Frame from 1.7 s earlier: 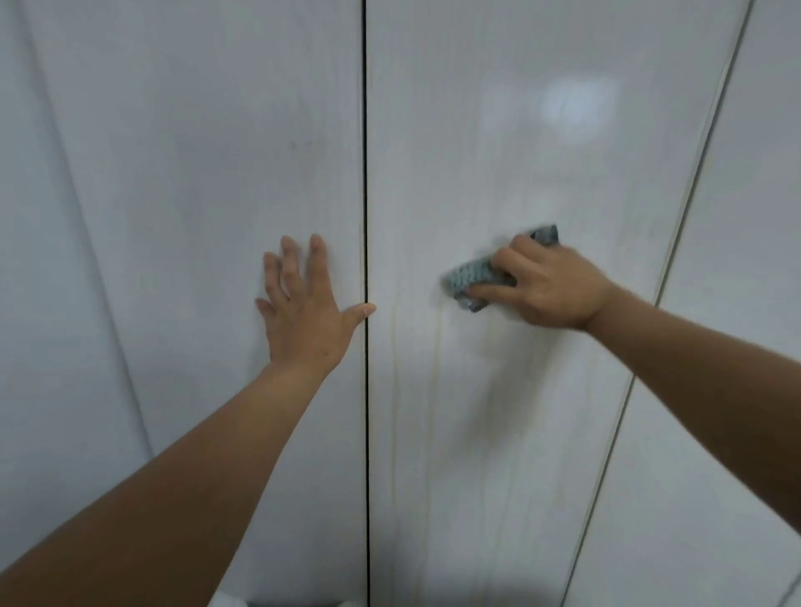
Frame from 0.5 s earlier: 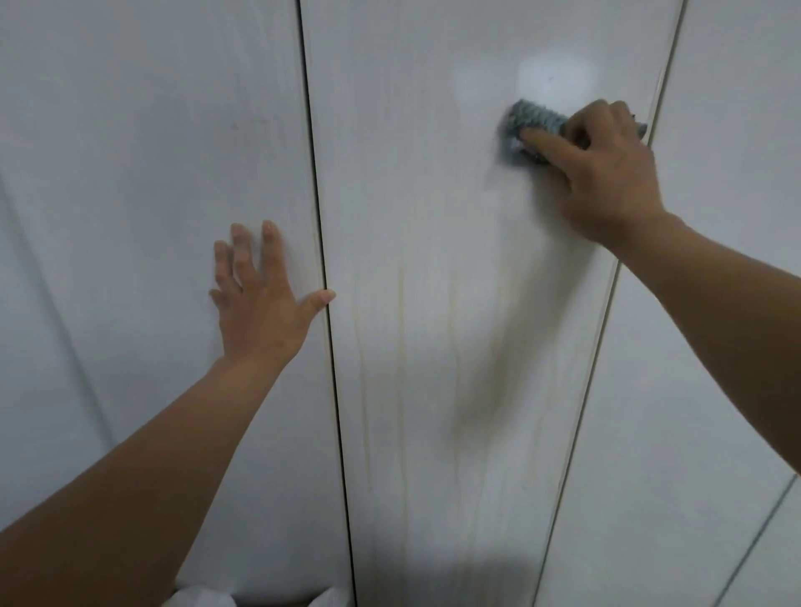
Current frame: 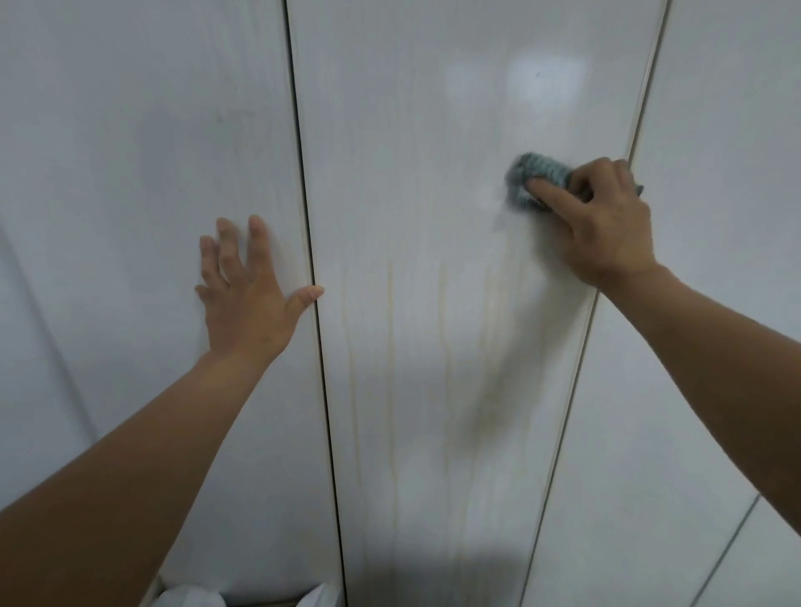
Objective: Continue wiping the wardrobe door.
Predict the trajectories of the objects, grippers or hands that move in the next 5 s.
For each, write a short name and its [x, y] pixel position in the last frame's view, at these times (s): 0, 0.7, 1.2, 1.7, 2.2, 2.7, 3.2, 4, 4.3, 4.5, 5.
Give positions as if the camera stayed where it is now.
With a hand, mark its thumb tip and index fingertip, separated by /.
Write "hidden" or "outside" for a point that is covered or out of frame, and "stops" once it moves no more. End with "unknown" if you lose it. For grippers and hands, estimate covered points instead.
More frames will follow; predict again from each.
blue-green textured cloth: [561, 183] [552, 274] [541, 261] [517, 260] [486, 256] [476, 258] [425, 240] [373, 290] [364, 369] [369, 334] [377, 388]
left hand: [319, 285]/[249, 220] [318, 284]/[247, 220] [319, 283]/[247, 220] [318, 283]/[248, 222] [318, 284]/[248, 221] [317, 283]/[247, 221] [317, 283]/[249, 221] [315, 287]/[252, 220] [311, 283]/[250, 219] [316, 289]/[251, 221] [332, 416]/[261, 381]
right hand: [560, 211]/[536, 179] [553, 304]/[541, 264] [536, 296]/[536, 246] [515, 292]/[509, 243] [483, 286]/[474, 240] [472, 290]/[468, 237] [425, 267]/[409, 224] [370, 304]/[345, 289] [361, 383]/[340, 376] [367, 347]/[344, 338] [376, 397]/[351, 392]

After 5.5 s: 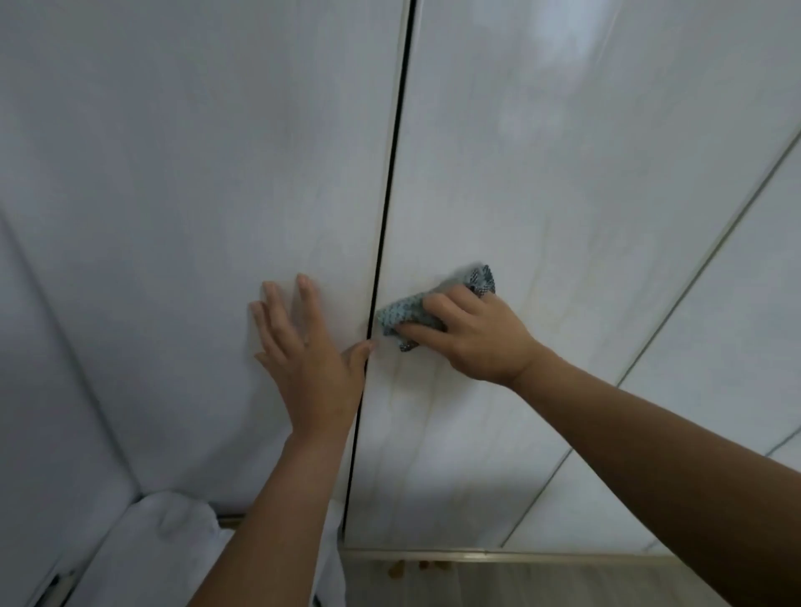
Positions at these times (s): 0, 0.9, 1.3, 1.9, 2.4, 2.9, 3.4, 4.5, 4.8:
blue-green textured cloth: [436, 305] [510, 295] [542, 258] [583, 256] [565, 306] [641, 256] [631, 283] [550, 404] [587, 340]
right hand: [432, 315]/[403, 311] [510, 302]/[480, 293] [525, 269]/[509, 252] [565, 261]/[552, 239] [556, 306]/[536, 290] [629, 262]/[610, 242] [630, 297]/[618, 270] [558, 426]/[544, 399] [583, 367]/[587, 332]

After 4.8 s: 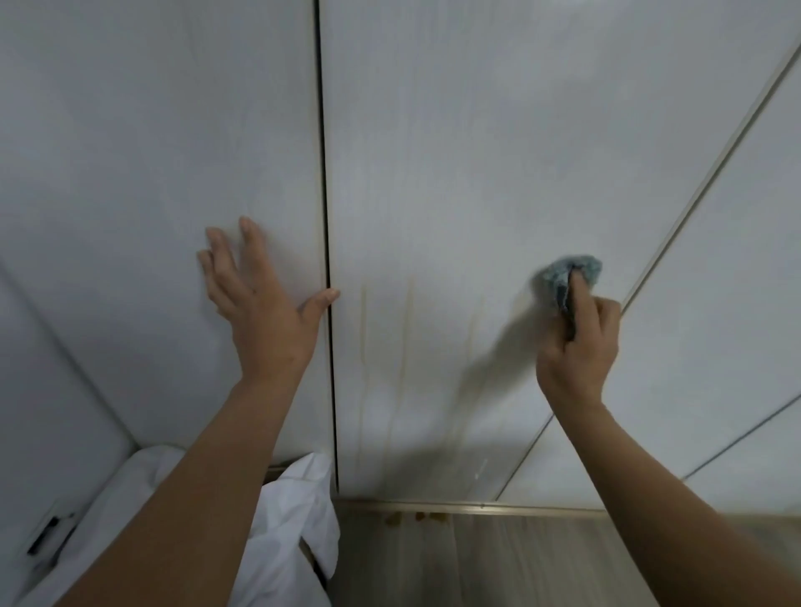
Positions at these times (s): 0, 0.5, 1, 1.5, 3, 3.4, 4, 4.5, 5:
blue-green textured cloth: [569, 287] [513, 305] [502, 263] [461, 323] [388, 353] [394, 328] [389, 390] [435, 371] [488, 354]
left hand: [335, 285]/[241, 225] [332, 286]/[240, 224] [337, 285]/[242, 226] [336, 286]/[244, 225] [334, 288]/[243, 226] [334, 320]/[206, 276] [339, 321]/[213, 284] [342, 367]/[246, 392] [345, 362]/[247, 389]
right hand: [564, 316]/[571, 278] [524, 327]/[512, 292] [507, 283]/[497, 253] [464, 330]/[435, 311] [380, 364]/[356, 354] [386, 335]/[361, 322] [371, 399]/[354, 391] [418, 377]/[400, 370] [464, 359]/[450, 352]

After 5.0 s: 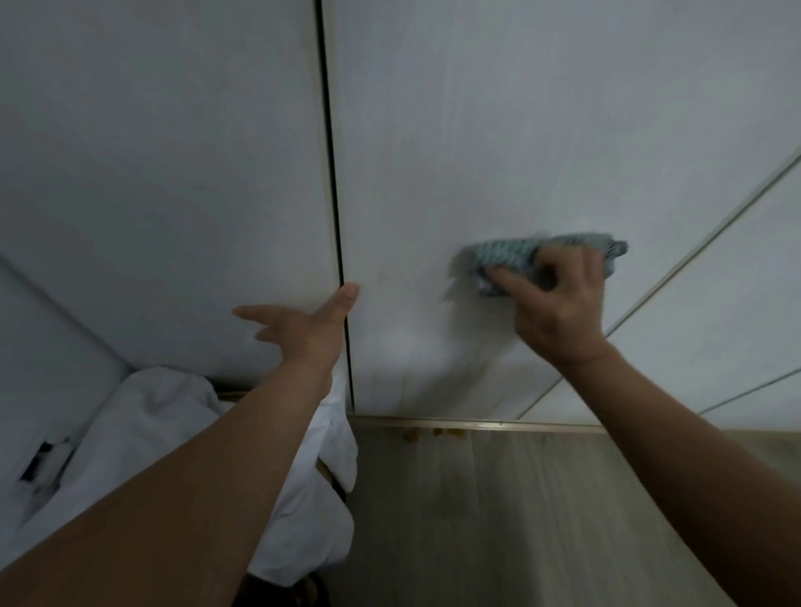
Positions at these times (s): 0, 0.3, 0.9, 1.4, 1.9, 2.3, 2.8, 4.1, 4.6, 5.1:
blue-green textured cloth: [546, 260] [508, 357] [531, 314] [537, 357] [561, 350] [567, 341] [530, 367] [469, 412] [494, 365] [450, 400]
left hand: [359, 272]/[241, 306] [365, 272]/[239, 303] [356, 279]/[230, 297] [388, 298]/[354, 199] [378, 299]/[347, 198] [375, 295]/[350, 201] [365, 291]/[346, 203] [366, 297]/[352, 219] [371, 296]/[357, 220] [361, 302]/[359, 219]
right hand: [511, 268]/[495, 259] [505, 366]/[485, 360] [519, 342]/[534, 304] [521, 351]/[548, 358] [539, 346]/[565, 345] [553, 348]/[580, 348] [564, 360]/[553, 356] [522, 407]/[484, 389] [495, 362]/[510, 356] [464, 393]/[466, 377]

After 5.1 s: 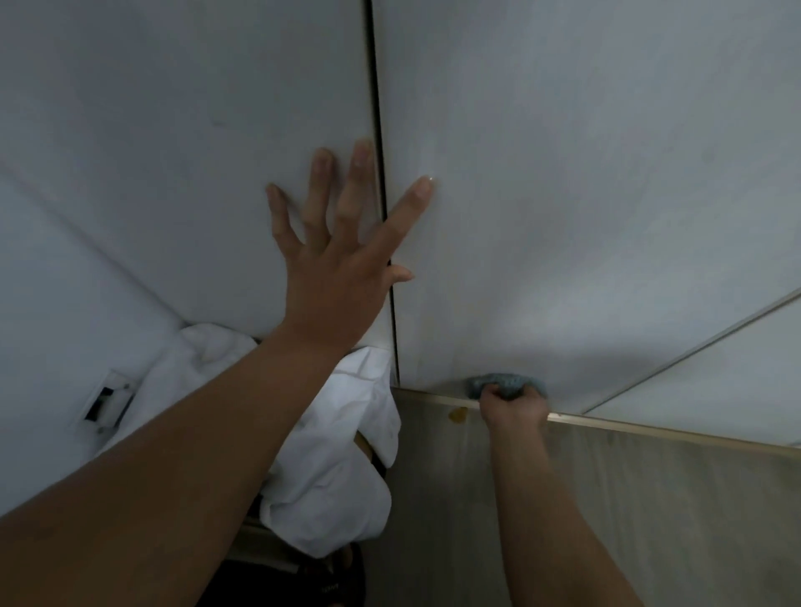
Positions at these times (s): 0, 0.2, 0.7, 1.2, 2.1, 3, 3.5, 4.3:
blue-green textured cloth: [506, 387] [532, 380] [497, 368] [455, 370] [433, 341] [416, 386] [523, 414] [576, 428]
left hand: [410, 271]/[411, 165] [406, 278]/[412, 169] [410, 275]/[412, 169] [405, 277]/[415, 172] [408, 278]/[420, 176] [421, 264]/[395, 177] [425, 322]/[344, 254] [422, 318]/[340, 257]
right hand: [522, 381]/[526, 364] [539, 384]/[543, 369] [510, 364]/[515, 349] [467, 367]/[467, 353] [413, 350]/[410, 339] [411, 396]/[407, 386] [498, 423]/[497, 410] [555, 438]/[568, 442]

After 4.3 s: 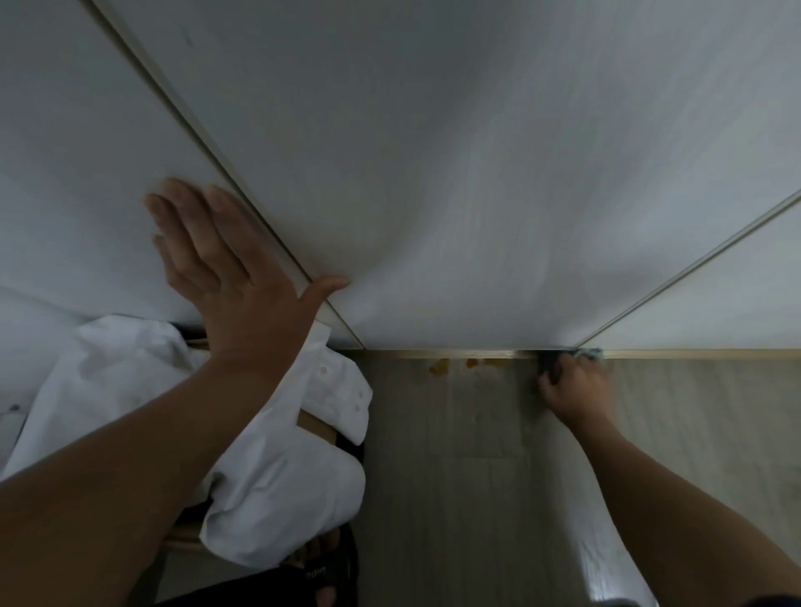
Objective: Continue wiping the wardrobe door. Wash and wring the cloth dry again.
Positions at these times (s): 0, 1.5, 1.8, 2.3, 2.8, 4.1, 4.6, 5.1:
blue-green textured cloth: [571, 363] [482, 450] [606, 479] outside hidden hidden hidden hidden
left hand: [347, 268]/[198, 202] [326, 274]/[213, 206] [402, 335]/[380, 298] outside unknown
right hand: [548, 378]/[562, 380] [461, 478]/[458, 468] [633, 472]/[635, 482] outside unknown

